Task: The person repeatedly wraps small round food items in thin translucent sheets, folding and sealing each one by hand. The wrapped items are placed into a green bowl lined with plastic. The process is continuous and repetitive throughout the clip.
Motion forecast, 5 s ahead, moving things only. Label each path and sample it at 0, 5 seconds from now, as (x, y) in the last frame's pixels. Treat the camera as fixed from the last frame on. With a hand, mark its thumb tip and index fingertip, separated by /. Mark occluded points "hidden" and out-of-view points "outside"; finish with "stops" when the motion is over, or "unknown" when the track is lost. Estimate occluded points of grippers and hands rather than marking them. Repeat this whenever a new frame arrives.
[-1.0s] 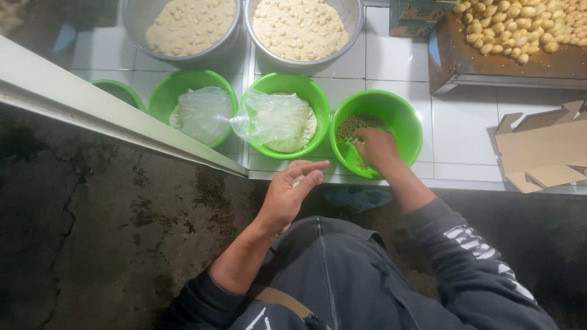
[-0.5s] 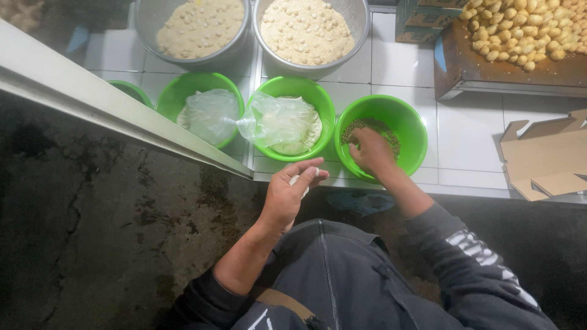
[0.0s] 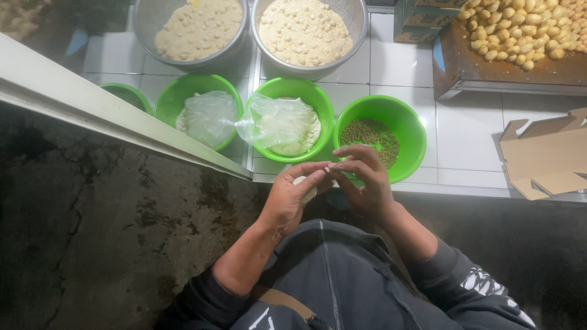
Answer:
lump of white dough: (305, 188) (286, 162)
left hand: (319, 174)/(327, 167) (289, 143)/(298, 143)
right hand: (329, 174)/(329, 164) (368, 34)/(372, 34)

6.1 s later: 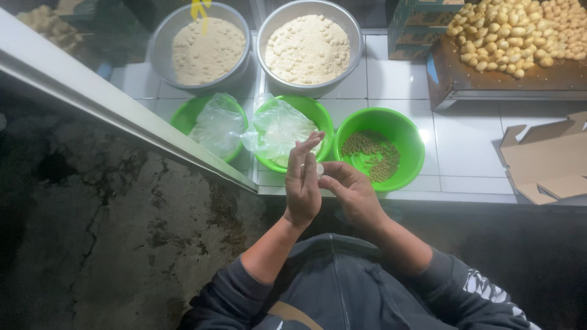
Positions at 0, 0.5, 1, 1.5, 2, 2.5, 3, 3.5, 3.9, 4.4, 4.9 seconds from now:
lump of white dough: (317, 171) (328, 192) (325, 182) (306, 171) (299, 171) (312, 170) (320, 190) (316, 191) (314, 191) (297, 169) (302, 180)
left hand: (309, 158)/(317, 142) (336, 172)/(344, 169) (333, 160)/(336, 162) (324, 163)/(331, 154) (320, 164)/(323, 154) (325, 158)/(328, 147) (322, 164)/(330, 159) (321, 169)/(327, 153) (315, 171)/(332, 160) (289, 161)/(300, 143) (302, 158)/(314, 152)
right hand: (326, 180)/(319, 170) (351, 177)/(350, 165) (359, 161)/(350, 152) (366, 121)/(365, 114) (347, 124)/(349, 117) (335, 168)/(335, 159) (334, 173)/(337, 161) (333, 174)/(332, 161) (331, 169)/(337, 162) (310, 173)/(301, 162) (322, 166)/(321, 151)

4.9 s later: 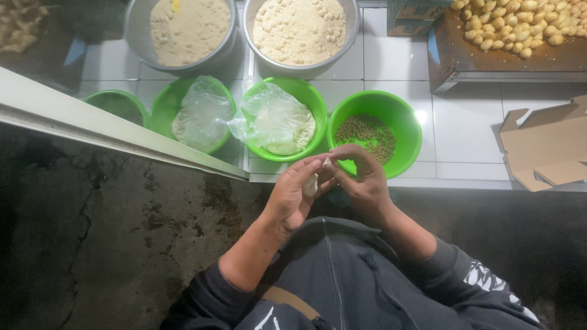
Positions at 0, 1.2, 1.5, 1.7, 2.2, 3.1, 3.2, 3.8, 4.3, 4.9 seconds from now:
lump of white dough: (311, 185) (312, 184) (309, 180) (305, 184) (315, 188) (336, 197) (331, 195) (315, 173) (302, 156) hidden
left hand: (315, 164)/(326, 160) (327, 166)/(337, 159) (328, 178)/(331, 164) (323, 171)/(329, 162) (329, 171)/(339, 162) (343, 174)/(350, 159) (337, 174)/(343, 161) (288, 152)/(303, 147) (299, 139)/(316, 137) (334, 152)/(338, 149)
right hand: (332, 173)/(333, 157) (365, 145)/(364, 139) (362, 154)/(364, 147) (350, 150)/(352, 142) (338, 173)/(340, 162) (353, 182)/(352, 169) (351, 181)/(345, 169) (310, 133)/(297, 136) (325, 153)/(323, 144) (346, 158)/(349, 146)

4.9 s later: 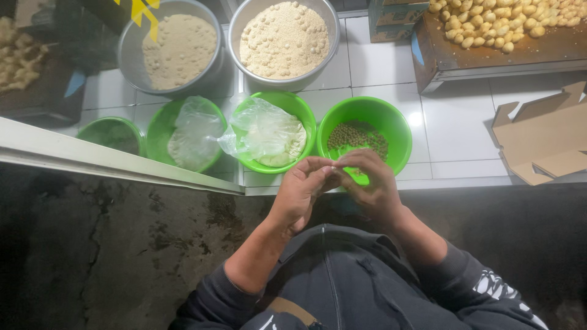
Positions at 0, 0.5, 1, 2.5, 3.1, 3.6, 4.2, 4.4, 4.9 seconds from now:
lump of white dough: hidden hidden (305, 184) (319, 204) (318, 199) (298, 176) (308, 189) (311, 193) (306, 186)
left hand: (326, 170)/(330, 167) (330, 169)/(337, 162) (323, 181)/(326, 169) (325, 177)/(333, 166) (322, 186)/(336, 173) (311, 170)/(304, 151) (314, 177)/(316, 170) (312, 177)/(319, 174) (317, 171)/(325, 164)
right hand: (338, 176)/(339, 164) (356, 161)/(350, 155) (348, 152)/(344, 145) (334, 186)/(336, 172) (328, 135)/(333, 103) (314, 180)/(311, 169) (323, 183)/(323, 172) (336, 176)/(332, 161) (361, 146)/(355, 138)

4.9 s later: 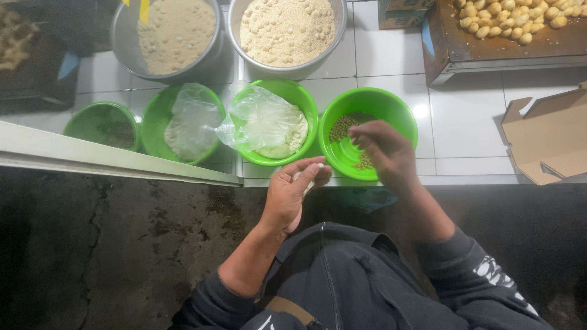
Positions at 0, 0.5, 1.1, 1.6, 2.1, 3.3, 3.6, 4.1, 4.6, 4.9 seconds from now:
lump of white dough: (303, 182) (302, 184) (303, 197) (301, 199) (310, 203) (297, 208) (266, 191) (286, 170) (302, 184) (311, 192)
left hand: (314, 167)/(323, 160) (322, 182)/(327, 171) (308, 177)/(316, 170) (307, 182)/(314, 172) (314, 182)/(322, 173) (298, 185)/(318, 178) (278, 182)/(292, 166) (275, 154)/(298, 147) (314, 172)/(316, 166) (317, 168)/(324, 164)
right hand: (362, 142)/(355, 134) (359, 142)/(353, 136) (360, 140)/(357, 136) (329, 174)/(324, 164) (326, 186)/(324, 178) (311, 168)/(316, 169) (312, 126)/(303, 125) (307, 168)/(300, 158) (326, 179)/(324, 168) (345, 168)/(335, 161)

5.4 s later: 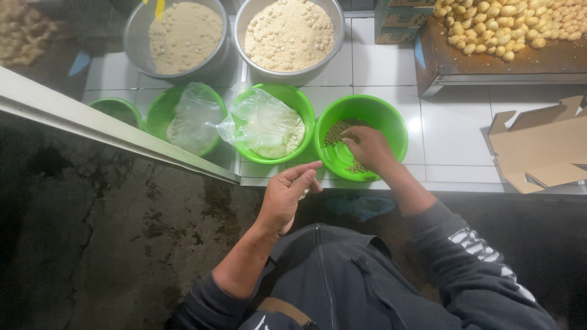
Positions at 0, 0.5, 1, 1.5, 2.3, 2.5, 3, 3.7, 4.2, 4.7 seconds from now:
lump of white dough: (303, 192) (302, 198) (305, 196) (313, 202) (314, 212) (315, 211) (297, 174) (298, 184) (298, 190) (294, 194)
left hand: (314, 172)/(323, 163) (311, 178)/(318, 169) (310, 174)/(315, 167) (316, 180)/(322, 175) (320, 192)/(334, 180) (321, 191)/(334, 177) (307, 170)/(310, 160) (312, 180)/(313, 174) (316, 183)/(322, 176) (316, 190)/(320, 182)
right hand: (344, 140)/(343, 132) (332, 144)/(328, 137) (316, 182)/(316, 171) (324, 189)/(327, 176) (331, 180)/(332, 176) (335, 134)/(337, 108) (312, 180)/(310, 168) (322, 186)/(319, 175) (331, 186)/(324, 176) (356, 155)/(358, 149)

